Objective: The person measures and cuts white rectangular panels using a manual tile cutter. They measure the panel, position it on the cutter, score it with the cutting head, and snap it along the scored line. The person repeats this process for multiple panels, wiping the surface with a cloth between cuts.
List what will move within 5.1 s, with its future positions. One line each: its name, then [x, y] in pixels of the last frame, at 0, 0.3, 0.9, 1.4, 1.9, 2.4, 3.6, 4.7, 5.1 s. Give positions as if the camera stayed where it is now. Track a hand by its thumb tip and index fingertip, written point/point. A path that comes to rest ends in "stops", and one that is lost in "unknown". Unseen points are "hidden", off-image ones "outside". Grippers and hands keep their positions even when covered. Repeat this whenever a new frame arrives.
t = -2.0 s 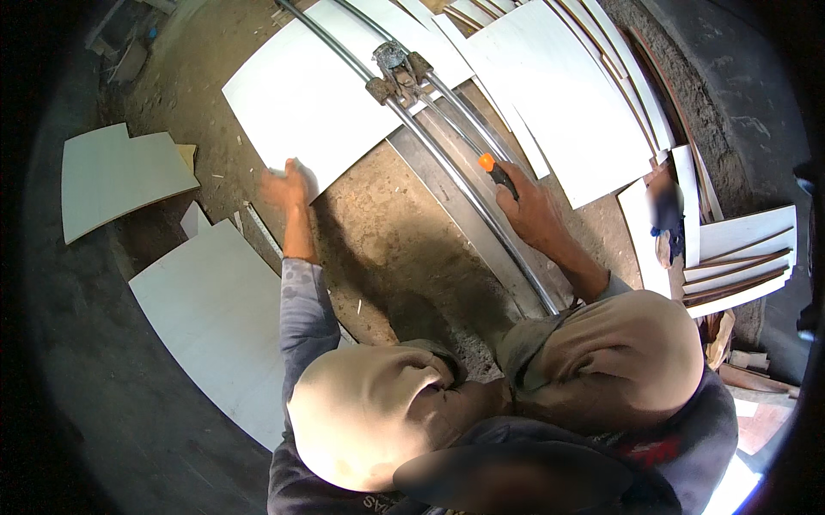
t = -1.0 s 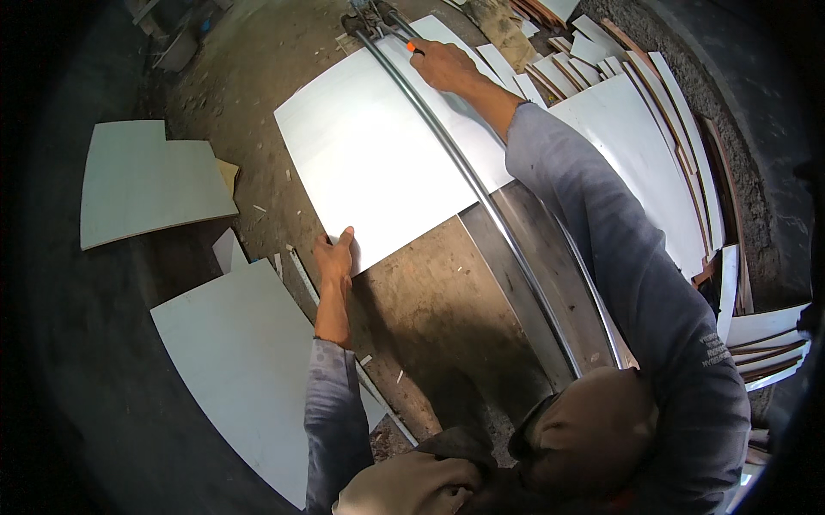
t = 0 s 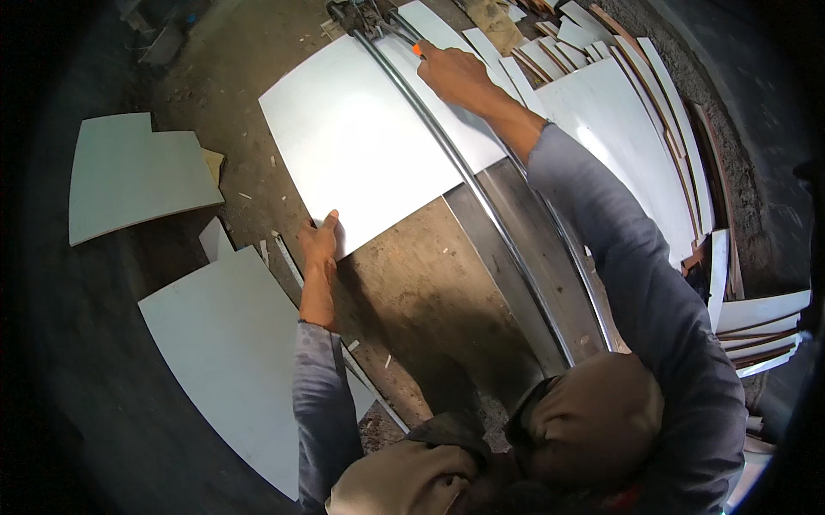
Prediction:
tile cutter sliding head with orange-tipped handle: [416, 49] [474, 115] [551, 242] [550, 243] [554, 249] [552, 253] [402, 38] [386, 6] outside
right hand: [433, 65]/[430, 54] [494, 138]/[491, 112] [560, 273]/[562, 234] [560, 275]/[562, 233] [561, 278]/[565, 239] [560, 283]/[563, 243] [415, 57]/[415, 42] [394, 6]/[402, 4] outside

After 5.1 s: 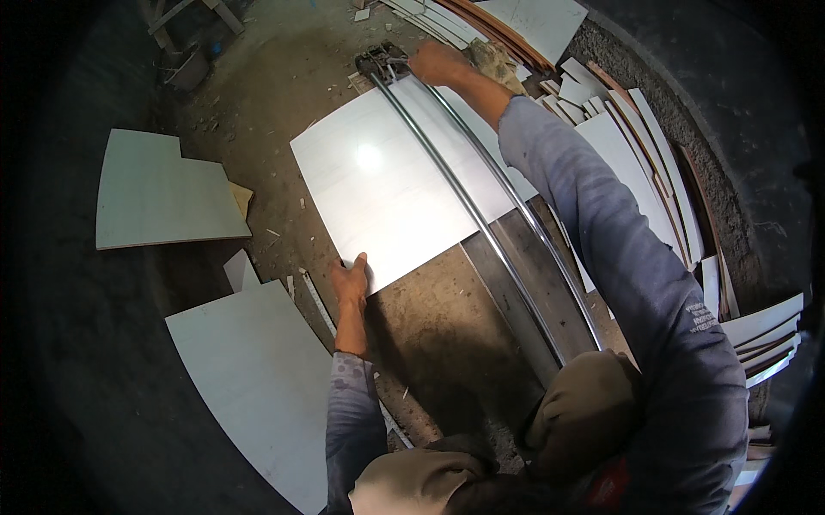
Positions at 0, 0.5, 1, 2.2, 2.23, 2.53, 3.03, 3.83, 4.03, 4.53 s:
large white tile: [385, 184] [385, 186] [385, 186] [368, 211] [366, 213] [316, 306] [280, 402] [282, 399] [287, 399] [292, 399]
tile cutter sliding head with orange-tipped handle: [407, 59] [414, 70] [420, 82] stops
long thin measuring strip: [330, 324] [330, 324] [330, 324] [330, 324] [330, 324] [330, 324] [330, 324] [364, 373] [377, 353] [403, 337]
left hand: [364, 254]/[342, 257] [363, 254]/[339, 259] [364, 253]/[339, 258] [316, 280]/[322, 278] [313, 282]/[320, 279] [271, 396]/[274, 385] [262, 486]/[276, 493] [257, 470]/[268, 486] [268, 474]/[278, 487] [296, 477]/[302, 488]
right hand: [411, 61]/[425, 59] [420, 77]/[428, 78] [426, 88]/[437, 92] [449, 239]/[456, 224] [450, 242]/[456, 227] [414, 339]/[412, 322] [381, 427]/[366, 413] [387, 403]/[379, 397] [401, 384]/[402, 381] [410, 362]/[403, 356]

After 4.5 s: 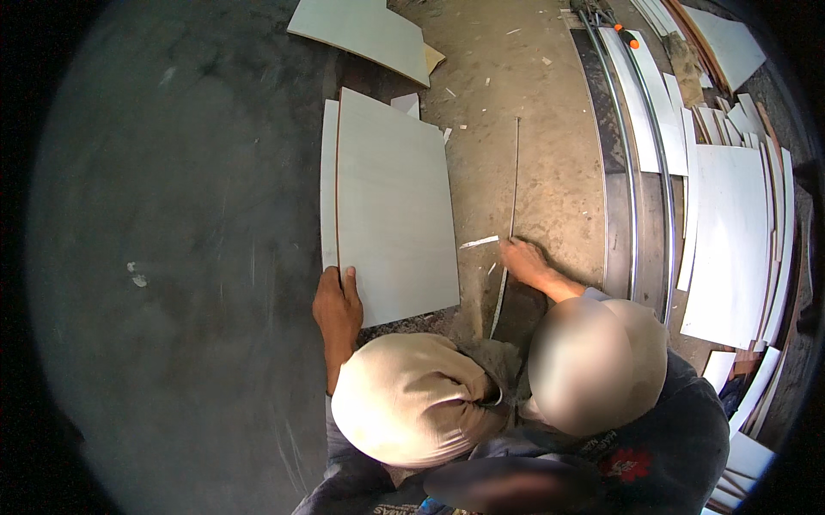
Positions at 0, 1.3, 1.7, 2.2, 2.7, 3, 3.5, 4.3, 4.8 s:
long thin measuring strip: [512, 232] [641, 134] [716, 285] [664, 397] [648, 407] stops
left hand: [350, 270]/[344, 285] [429, 96]/[448, 10] [681, 210]/[692, 150] [711, 240]/[738, 185] [741, 131]/[777, 93] [585, 183]/[615, 155] unknown
right hand: [507, 251]/[504, 245] [653, 152]/[657, 134] [719, 318]/[720, 311] [668, 404]/[673, 401] [608, 425]/[624, 415] outside outside outside outside

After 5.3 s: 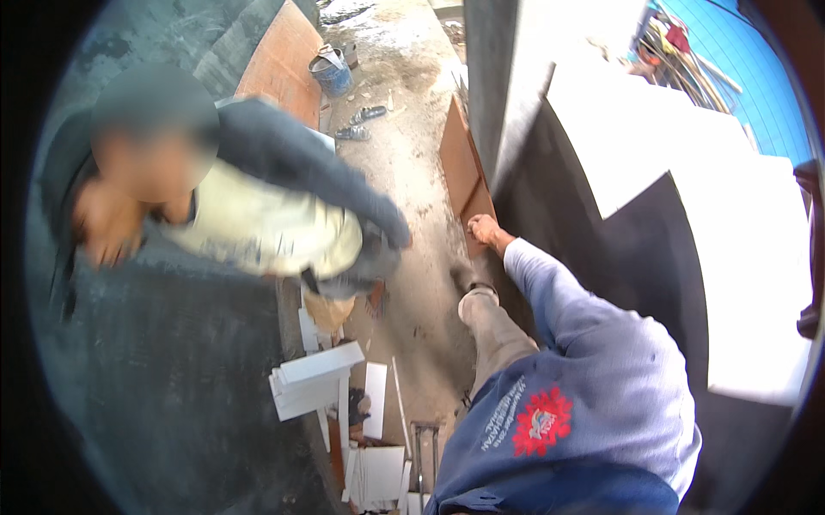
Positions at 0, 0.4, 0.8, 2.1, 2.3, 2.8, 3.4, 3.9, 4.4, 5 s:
brown-backed tile: [459, 157] [458, 156] [460, 158] [453, 155] [451, 159] [453, 151] [459, 155] [422, 128] stops
left hand: [421, 413]/[420, 411] [378, 347]/[373, 346] [382, 338]/[377, 336] [368, 327]/[373, 332] [322, 274]/[327, 281] [337, 272]/[342, 280] [331, 207]/[336, 216] [296, 175]/[302, 181] [319, 166]/[328, 172] [340, 161]/[350, 165]
right hand: [469, 222]/[466, 225] [470, 181]/[476, 184] [478, 193]/[482, 189] [458, 160]/[470, 165] [461, 163]/[471, 165] [480, 156]/[486, 159] [493, 172]/[496, 174] [442, 154]/[444, 154] [285, 150]/[278, 153] [289, 148]/[279, 153]

